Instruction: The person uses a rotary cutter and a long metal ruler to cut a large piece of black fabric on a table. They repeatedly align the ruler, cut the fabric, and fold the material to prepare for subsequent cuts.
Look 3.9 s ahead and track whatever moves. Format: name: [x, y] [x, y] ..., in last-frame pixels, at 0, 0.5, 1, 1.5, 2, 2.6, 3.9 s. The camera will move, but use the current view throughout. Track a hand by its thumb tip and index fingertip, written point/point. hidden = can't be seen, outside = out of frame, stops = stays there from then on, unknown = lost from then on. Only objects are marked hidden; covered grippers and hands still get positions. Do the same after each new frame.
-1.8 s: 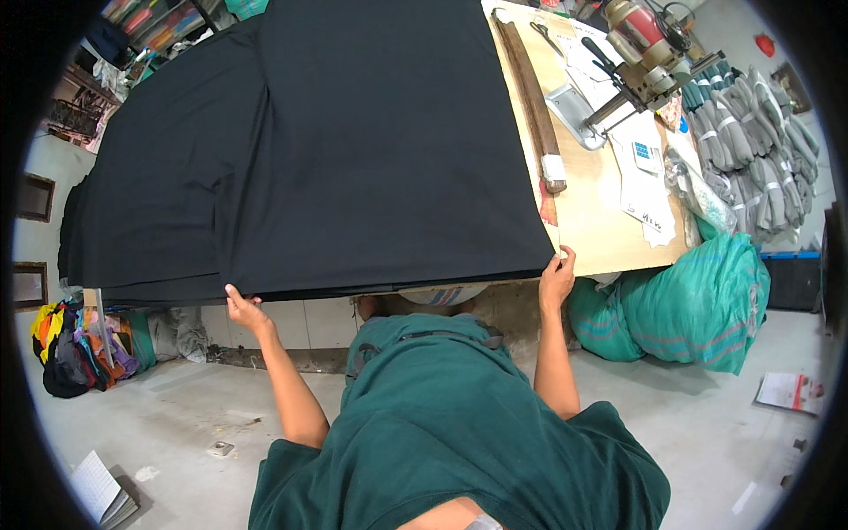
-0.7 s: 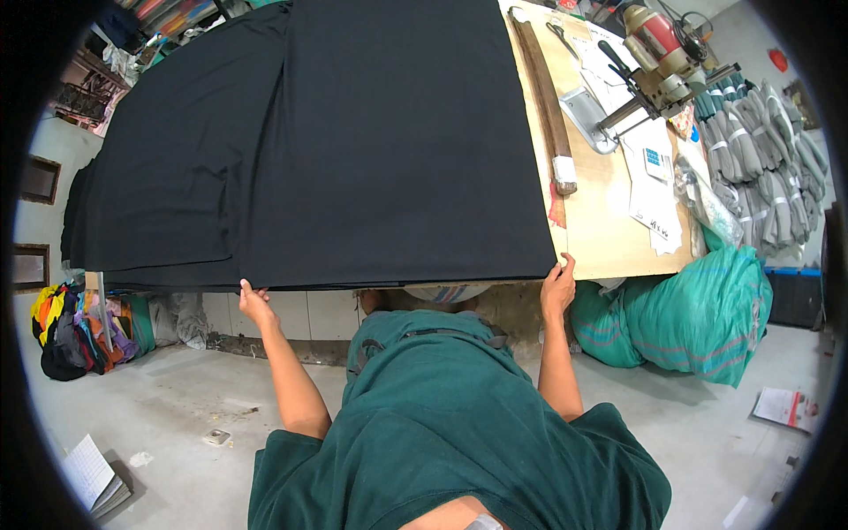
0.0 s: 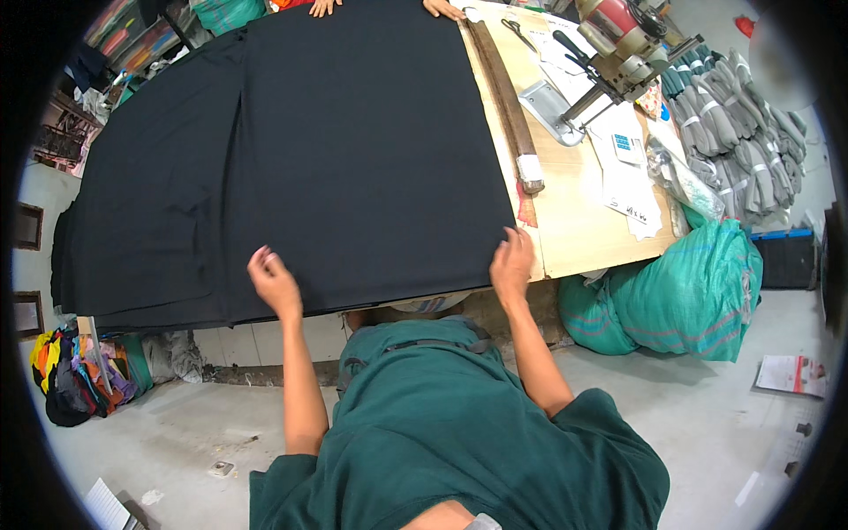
long brown weight bar with white taped ends: [505, 99] [505, 99] [505, 99] [500, 95] [486, 61] [456, 76] [456, 76]
left hand: [270, 255]/[263, 248] [328, 236]/[314, 221] [325, 240]/[312, 223] [326, 243]/[313, 227] [328, 235]/[312, 220] [318, 293]/[321, 285] [154, 297]/[164, 300]
right hand: [503, 244]/[510, 230] [473, 195]/[483, 173] [400, 128]/[397, 106] [513, 170]/[535, 155] [505, 136]/[533, 144] [452, 175]/[465, 158] [180, 289]/[183, 283]

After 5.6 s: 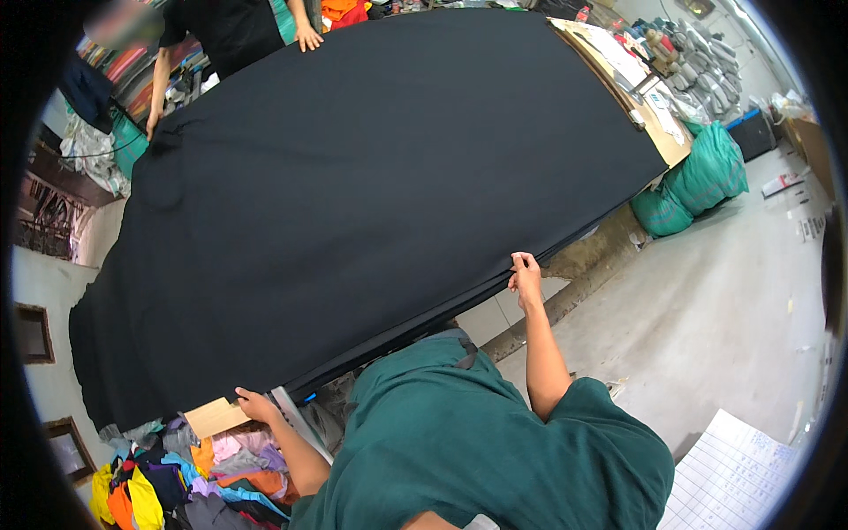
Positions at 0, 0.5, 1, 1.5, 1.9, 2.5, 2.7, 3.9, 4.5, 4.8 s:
large black fabric: [358, 192] [335, 209] [356, 202] [373, 200] [419, 178] [466, 175] [308, 218] stops
left hand: [236, 386]/[247, 392] [223, 410]/[224, 411] [234, 400]/[238, 407] [231, 405]/[236, 406] [273, 337]/[261, 336] [336, 324]/[309, 329] [329, 326]/[305, 334] [374, 313]/[339, 321] [406, 309]/[352, 310] [372, 325]/[358, 317]
right hand: [518, 254]/[515, 255] [519, 261]/[520, 258] [512, 266]/[510, 262] [510, 264]/[508, 261] [552, 234]/[550, 235] [583, 231]/[584, 229] [593, 191]/[596, 184] [575, 230]/[557, 225] [518, 284]/[519, 288] [464, 321]/[468, 317]

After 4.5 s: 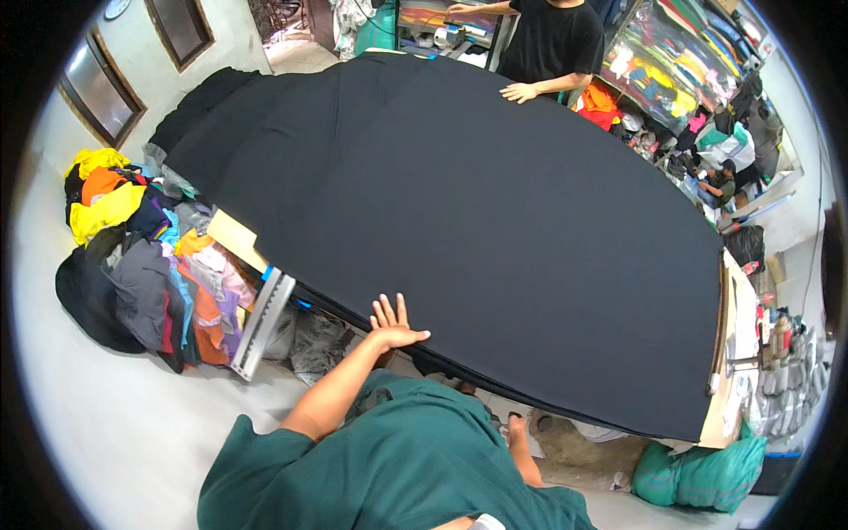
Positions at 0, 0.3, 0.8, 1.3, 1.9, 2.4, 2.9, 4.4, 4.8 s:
electric rotary cutter with blue handle: hidden hidden [383, 72] [287, 207] [286, 215] [419, 15] stops
long metal ruler rail: [262, 325] [262, 325] [262, 325] [262, 325] [262, 325] [262, 325] [307, 221] [303, 186] [512, 400]
left hand: [428, 335]/[396, 295] [398, 316]/[394, 303] [344, 249]/[350, 239] [273, 240]/[283, 241] [269, 253]/[278, 252] [425, 185]/[412, 194] [247, 325]/[250, 331] [236, 323]/[243, 342] [249, 290]/[250, 289]
right hand: [511, 412]/[509, 416] [450, 392]/[454, 394] [448, 399]/[450, 398] [456, 389]/[455, 384] [448, 391]/[451, 395] [479, 412]/[482, 407] [442, 303]/[456, 288] [328, 242]/[331, 224] [384, 256]/[394, 240]

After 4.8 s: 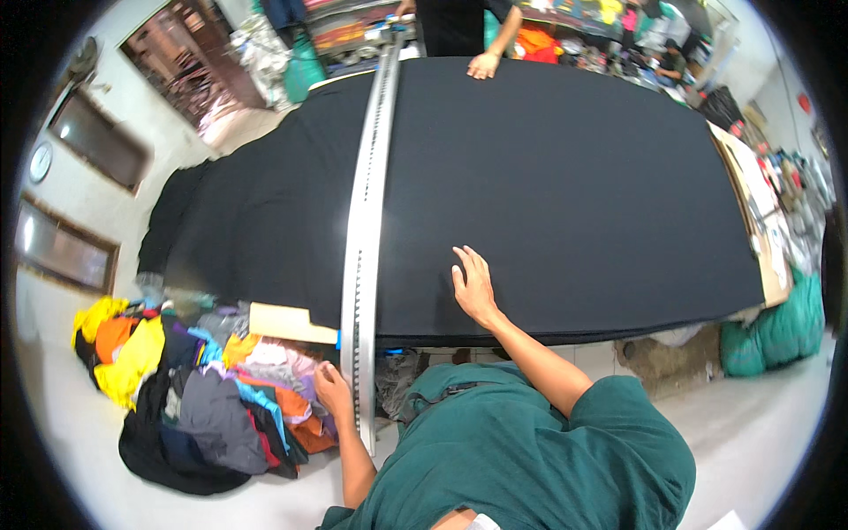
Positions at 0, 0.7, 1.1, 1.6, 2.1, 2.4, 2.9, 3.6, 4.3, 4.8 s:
large black fabric: [457, 199] [626, 228] [726, 246] [746, 214] [792, 208] [820, 222] [815, 221] [793, 225] stops
left hand: [329, 366]/[327, 365] [372, 268]/[364, 278] [558, 231]/[541, 235] [619, 233]/[598, 242] [720, 257]/[698, 254] [763, 261]/[759, 272] [766, 261]/[763, 274] [767, 256]/[765, 266] [676, 269]/[663, 271] [696, 234]/[675, 238]

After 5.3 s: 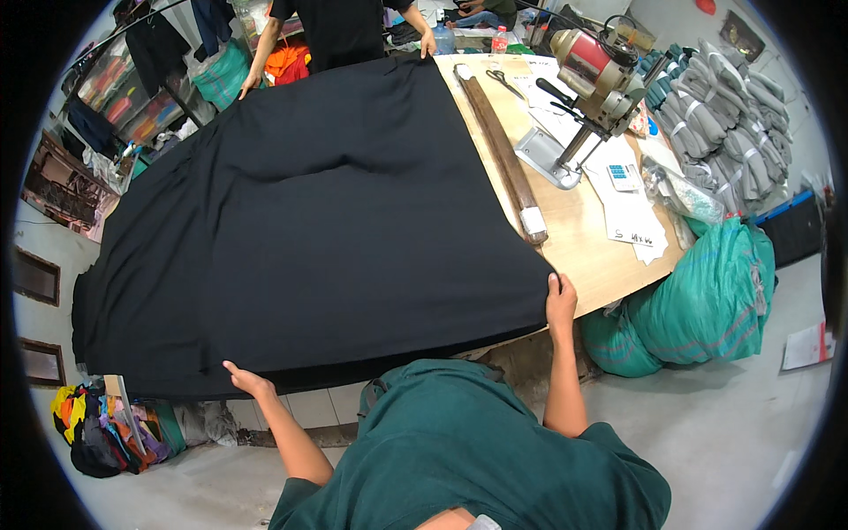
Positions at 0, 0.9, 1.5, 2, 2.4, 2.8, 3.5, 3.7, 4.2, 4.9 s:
large black fabric: [325, 232] [320, 231] [312, 249] [304, 257] [310, 260] [315, 255] [318, 248] [315, 241] stops
left hand: [221, 362]/[235, 357] [213, 344]/[224, 340] [240, 381]/[253, 381] [244, 382]/[258, 381] [241, 389]/[253, 385] [248, 386]/[259, 385] [245, 390]/[254, 390] [253, 376]/[251, 378] [350, 329]/[332, 313] [358, 349]/[339, 335]
right hand: [554, 274]/[553, 276] [540, 291]/[539, 300] [552, 311]/[551, 318] [550, 307]/[553, 318] [557, 307]/[558, 317] [552, 309]/[554, 321] [551, 312]/[553, 324] [556, 310]/[557, 318] [479, 293]/[486, 270] [522, 251]/[549, 235]

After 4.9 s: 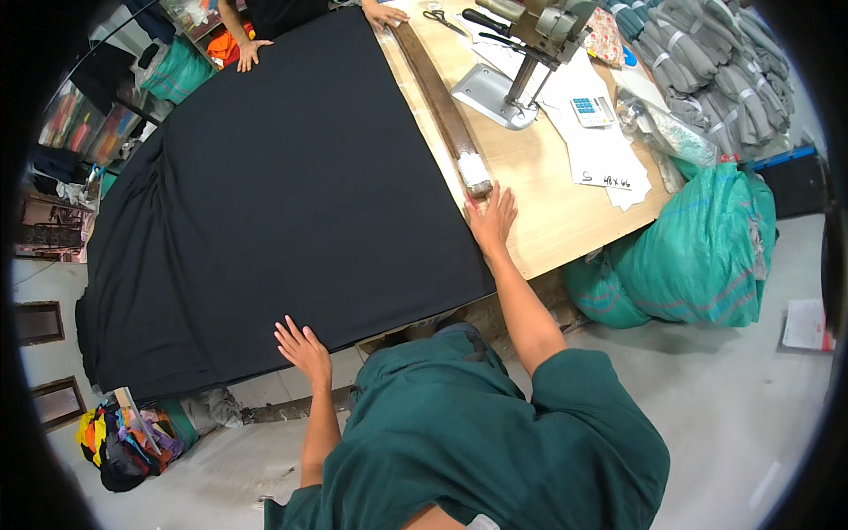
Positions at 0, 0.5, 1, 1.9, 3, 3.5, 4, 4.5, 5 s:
large black fabric: [278, 205] [278, 205] [278, 205] [278, 205] [173, 310] [156, 305] [153, 310] [156, 316] [146, 316]
long brown weight bar with white taped ends: [435, 99] [426, 100] [389, 119] stops
left hand: [305, 329]/[286, 317] [332, 339]/[302, 330] [350, 339]/[309, 324] [267, 396]/[284, 399] [134, 380]/[136, 380] [132, 372]/[138, 374] [125, 393]/[133, 397] stops
right hand: [468, 205]/[499, 184] [457, 196]/[483, 179] [435, 221]/[462, 200] [261, 401]/[240, 376] [238, 374]/[245, 367] [249, 360]/[253, 351] [240, 370]/[240, 361] [211, 375]/[213, 375] [211, 380]/[211, 378]

